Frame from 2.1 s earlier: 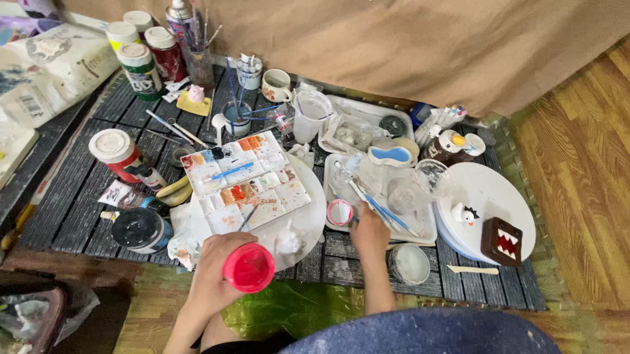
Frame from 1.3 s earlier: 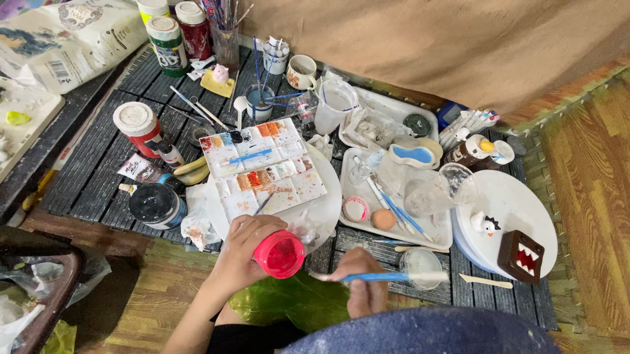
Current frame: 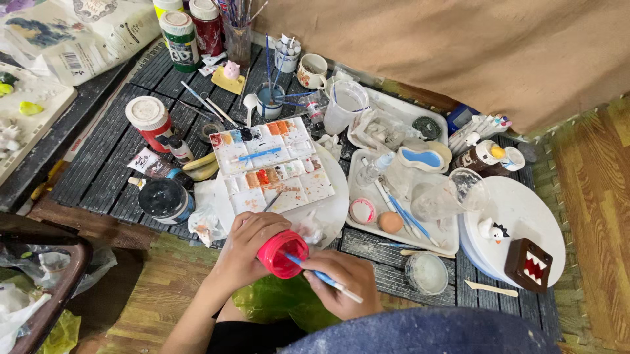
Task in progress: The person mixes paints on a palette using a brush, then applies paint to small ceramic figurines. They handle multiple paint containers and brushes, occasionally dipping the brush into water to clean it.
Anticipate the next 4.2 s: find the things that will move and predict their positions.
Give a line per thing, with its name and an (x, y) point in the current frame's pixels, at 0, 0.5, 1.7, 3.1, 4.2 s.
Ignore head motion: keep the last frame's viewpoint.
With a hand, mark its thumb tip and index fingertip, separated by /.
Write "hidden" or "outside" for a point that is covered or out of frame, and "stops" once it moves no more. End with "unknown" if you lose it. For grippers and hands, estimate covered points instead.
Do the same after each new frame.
open red paint jar: (283, 255) (272, 242) (268, 237) (276, 238) (276, 238)
blue sculpting tool with white tips: (319, 274) (359, 267) (366, 214) (359, 208) (322, 159)
thin blue-handled paintbrush: (272, 202) (272, 202) (272, 202) (241, 208) (304, 148)
left hand: (289, 260)/(286, 225) (283, 257)/(273, 221) (293, 250)/(267, 215) (223, 219)/(219, 213) (311, 135)/(319, 138)
right hand: (305, 273)/(306, 262) (357, 265)/(359, 259) (377, 216)/(374, 213) (371, 208)/(365, 206) (320, 176)/(323, 151)

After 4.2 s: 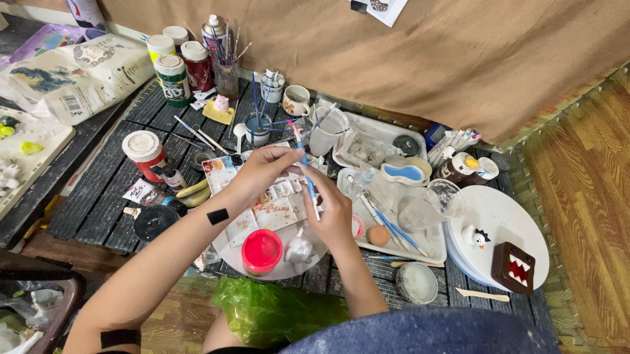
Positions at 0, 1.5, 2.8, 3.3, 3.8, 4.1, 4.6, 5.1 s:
blue sculpting tool with white tips: (307, 175) (275, 192) (265, 188) (251, 197) (235, 236) stops
thin blue-handled paintbrush: (291, 167) (346, 181) (339, 185) (339, 180) (319, 191) stops
left hand: (296, 154)/(305, 157) (287, 182)/(279, 184) (272, 192)/(261, 179) (259, 197)/(244, 192) (240, 238)/(228, 233) (238, 240)/(226, 235) stops
right hand: (305, 190)/(305, 167) (333, 179)/(337, 174) (324, 180)/(329, 176) (330, 176)/(331, 175) (309, 192)/(310, 186) stops

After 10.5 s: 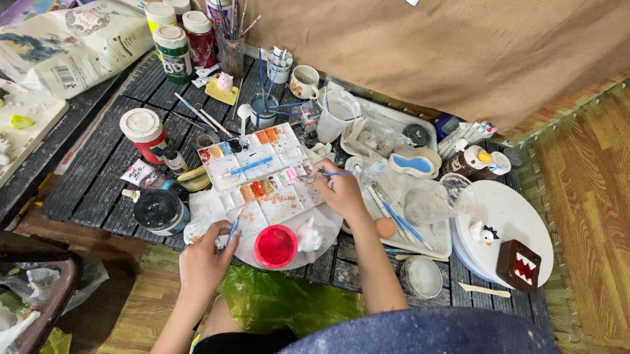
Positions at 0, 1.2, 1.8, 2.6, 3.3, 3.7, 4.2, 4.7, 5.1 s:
right hand: (316, 178)/(316, 173) (326, 163)/(323, 165) (316, 177)/(318, 173) (322, 177)/(322, 174) (319, 179)/(318, 172) (315, 181)/(316, 173) (315, 178)/(314, 174) (317, 175)/(320, 172) (329, 169)/(327, 172)

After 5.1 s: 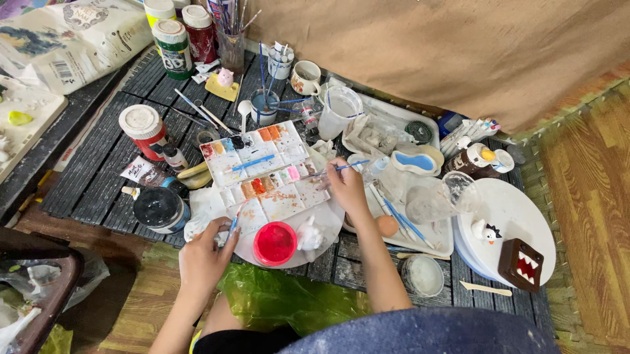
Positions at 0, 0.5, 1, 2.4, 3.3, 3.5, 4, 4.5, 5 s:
thin blue-handled paintbrush: (336, 169) (338, 166) (332, 175) (329, 180) (334, 185) (335, 188) (332, 201) (341, 189) (342, 192)
right hand: (328, 166)/(326, 169) (332, 162)/(329, 165) (322, 173)/(323, 172) (319, 181)/(321, 176) (324, 182)/(325, 179) (325, 187)/(327, 182) (324, 203)/(324, 195) (333, 188)/(333, 184) (334, 190)/(333, 188)

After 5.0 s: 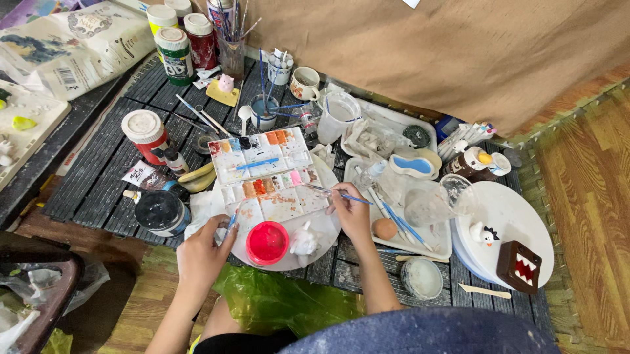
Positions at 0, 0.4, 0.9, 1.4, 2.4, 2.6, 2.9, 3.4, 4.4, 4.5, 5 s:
blue sculpting tool with white tips: (230, 223) (228, 224) (221, 224) (245, 211) (242, 214) (249, 211) stops
thin blue-handled paintbrush: (342, 195) (367, 207) (345, 222) (333, 219) (343, 216) (332, 213) (332, 211) (340, 212) (327, 217) stops
left hand: (235, 229)/(226, 220) (233, 229)/(224, 221) (227, 227)/(222, 217) (247, 215)/(244, 206) (250, 214)/(249, 208) (255, 210)/(257, 204) (256, 211)/(257, 205) (257, 213)/(257, 207) (255, 211)/(253, 200) stops
right hand: (334, 193)/(333, 191) (362, 204)/(361, 199) (350, 222)/(339, 217) (327, 218)/(326, 214) (337, 214)/(336, 211) (326, 213)/(326, 208) (325, 210)/(324, 205) (332, 209)/(330, 206) (319, 214)/(321, 208) stops

